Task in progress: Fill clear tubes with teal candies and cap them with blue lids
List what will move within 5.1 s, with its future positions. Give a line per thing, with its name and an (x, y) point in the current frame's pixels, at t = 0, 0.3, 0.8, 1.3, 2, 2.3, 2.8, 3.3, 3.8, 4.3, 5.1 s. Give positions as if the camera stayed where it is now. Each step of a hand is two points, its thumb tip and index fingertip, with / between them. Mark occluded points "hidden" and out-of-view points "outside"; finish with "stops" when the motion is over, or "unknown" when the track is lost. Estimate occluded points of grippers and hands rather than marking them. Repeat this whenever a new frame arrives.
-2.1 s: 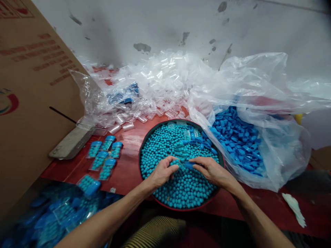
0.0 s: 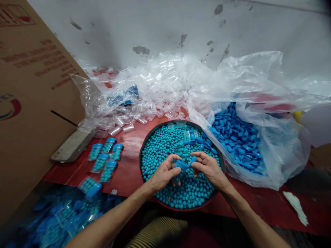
clear tube of teal candies: (177, 170) (179, 170) (175, 172) (160, 166) (164, 173) (143, 169) (125, 160) stops
blue lid: (182, 165) (180, 162) (175, 165) (162, 158) (164, 165) (146, 161) (124, 153) stops
clear tube of teal candies: hidden hidden hidden hidden hidden hidden (179, 158) (181, 157) (183, 157) (183, 160) (180, 165)
blue lid: hidden hidden hidden hidden hidden hidden hidden (200, 154) (197, 158) (192, 156) (184, 160)
left hand: (181, 169)/(181, 162) (181, 168)/(182, 157) (179, 167)/(179, 162) (161, 163)/(161, 153) (169, 168)/(168, 165) (148, 163)/(147, 156) (160, 158)/(162, 152) (179, 161)/(180, 158) (181, 159)/(182, 158) (185, 164)/(186, 161) (184, 166)/(184, 153)
right hand: (190, 163)/(188, 157) (176, 182)/(180, 157) (173, 183)/(175, 162) (179, 173)/(177, 159) (159, 188)/(166, 162) (169, 175)/(172, 154) (194, 149)/(195, 147) (207, 159)/(204, 158) (194, 163)/(193, 158) (192, 160)/(188, 147) (191, 163)/(185, 155)

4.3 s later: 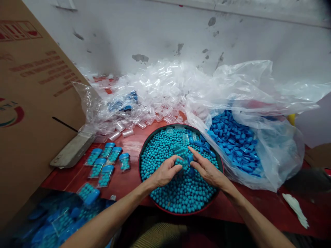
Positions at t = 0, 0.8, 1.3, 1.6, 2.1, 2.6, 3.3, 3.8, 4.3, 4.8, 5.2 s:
clear tube of teal candies: (182, 163) (179, 168) (179, 171) (178, 171) (180, 172) (180, 174) (112, 155) stops
blue lid: (190, 158) (183, 163) (181, 167) (180, 165) (180, 163) (180, 165) (119, 152) stops
left hand: (183, 166)/(185, 163) (183, 169)/(183, 156) (183, 171)/(184, 163) (182, 170)/(182, 162) (184, 170)/(184, 159) (182, 169)/(182, 164) (124, 154)/(122, 145) (181, 160)/(184, 153) (183, 158)/(182, 154) (180, 157)/(181, 154) (181, 161)/(182, 156)
right hand: (190, 163)/(186, 150) (190, 165)/(184, 158) (188, 173)/(180, 167) (191, 167)/(186, 158) (175, 188)/(182, 157) (175, 184)/(182, 161) (197, 142)/(194, 139) (195, 151)/(194, 151) (194, 150)/(195, 149) (194, 157)/(185, 149) (190, 160)/(184, 155)

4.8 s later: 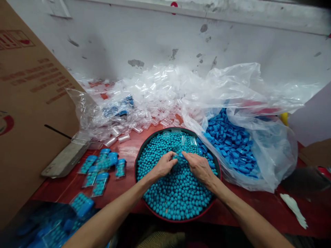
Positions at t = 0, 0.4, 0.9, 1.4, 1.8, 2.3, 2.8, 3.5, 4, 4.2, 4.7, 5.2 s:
clear tube of teal candies: (178, 158) (177, 163) (177, 166) (175, 172) (174, 174) (177, 177) (177, 182) (111, 173) stops
blue lid: hidden (183, 160) (181, 160) (177, 166) (177, 169) (178, 168) (177, 174) (119, 171) stops
clear tube of teal candies: hidden hidden hidden hidden hidden hidden hidden hidden (181, 153) (180, 156) (177, 155) (177, 158)
left hand: (177, 161)/(178, 158) (178, 166)/(179, 160) (181, 166)/(181, 158) (180, 169)/(180, 162) (179, 173)/(179, 165) (181, 172)/(183, 165) (181, 175)/(182, 171) (148, 156)/(150, 150) (183, 160)/(181, 154) (182, 158)/(182, 154) (180, 157)/(181, 154) (180, 158)/(179, 152)
right hand: (191, 160)/(183, 153) (187, 164)/(181, 159) (188, 166)/(182, 158) (186, 174)/(178, 167) (185, 168)/(184, 155) (175, 189)/(177, 162) (174, 195)/(178, 164) (201, 162)/(204, 161) (189, 158)/(186, 151) (190, 157)/(186, 152) (187, 154)/(184, 150) (189, 159)/(185, 156)

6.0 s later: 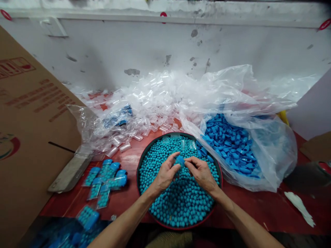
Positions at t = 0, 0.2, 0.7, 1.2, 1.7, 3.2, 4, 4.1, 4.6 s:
clear tube of teal candies: (177, 166) (178, 168) (179, 171) (179, 174) (179, 177) (108, 170) (108, 179) stops
blue lid: (180, 161) (180, 163) (182, 167) (178, 166) (178, 169) (116, 166) (117, 174) stops
blue lid: hidden hidden hidden hidden hidden hidden hidden (202, 147) (179, 163)
left hand: (181, 165)/(180, 153) (182, 166)/(183, 158) (182, 169)/(182, 163) (182, 168)/(182, 159) (180, 169)/(180, 164) (118, 164)/(113, 158) (180, 165)/(180, 169) (179, 165)/(180, 168) (181, 168)/(182, 164)
right hand: (187, 162)/(184, 163) (185, 165)/(184, 168) (189, 164)/(186, 156) (177, 185)/(179, 160) (178, 191)/(178, 164) (177, 157)/(174, 148) (198, 157)/(198, 158) (204, 154)/(203, 154) (188, 167)/(181, 161)

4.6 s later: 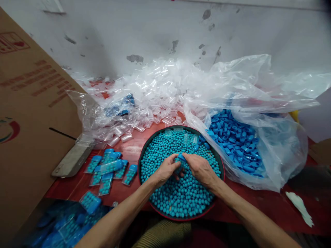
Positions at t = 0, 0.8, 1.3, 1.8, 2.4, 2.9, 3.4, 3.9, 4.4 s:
clear tube of teal candies: (178, 163) (178, 166) (179, 170) (180, 170) (181, 172) (113, 162) hidden hidden hidden
blue lid: (182, 157) (181, 161) (182, 165) (180, 162) (180, 163) (121, 165) hidden hidden hidden
bunch of capped candy tubes: (102, 172) (102, 172) (102, 172) (102, 172) (102, 172) (102, 172) (106, 180) (104, 186) hidden
left hand: (183, 162)/(184, 158) (183, 166)/(183, 155) (184, 166)/(183, 160) (184, 167)/(184, 158) (183, 166)/(185, 161) (112, 158)/(113, 150) (114, 168)/(117, 160) (108, 172)/(108, 164) (67, 206)/(72, 195)
right hand: (190, 162)/(183, 155) (188, 166)/(182, 162) (191, 166)/(186, 158) (178, 186)/(181, 157) (178, 177)/(182, 157) (134, 183)/(125, 164) (122, 171)/(120, 166) (123, 176)/(116, 159) (103, 235)/(102, 231)

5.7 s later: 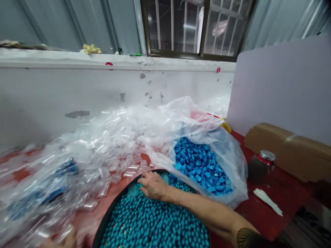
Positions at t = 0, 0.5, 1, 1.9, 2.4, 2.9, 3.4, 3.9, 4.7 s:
handful of empty clear tubes: (133, 169) (122, 177) (127, 177) (140, 206) (131, 215) (129, 218) stops
right hand: (139, 190)/(139, 185) (138, 167)/(134, 165) (128, 176)/(122, 171) (151, 214)/(142, 212) (155, 215)/(150, 212) (145, 213)/(139, 211) (151, 235)/(144, 227) (156, 230)/(150, 228) (157, 218)/(157, 207)

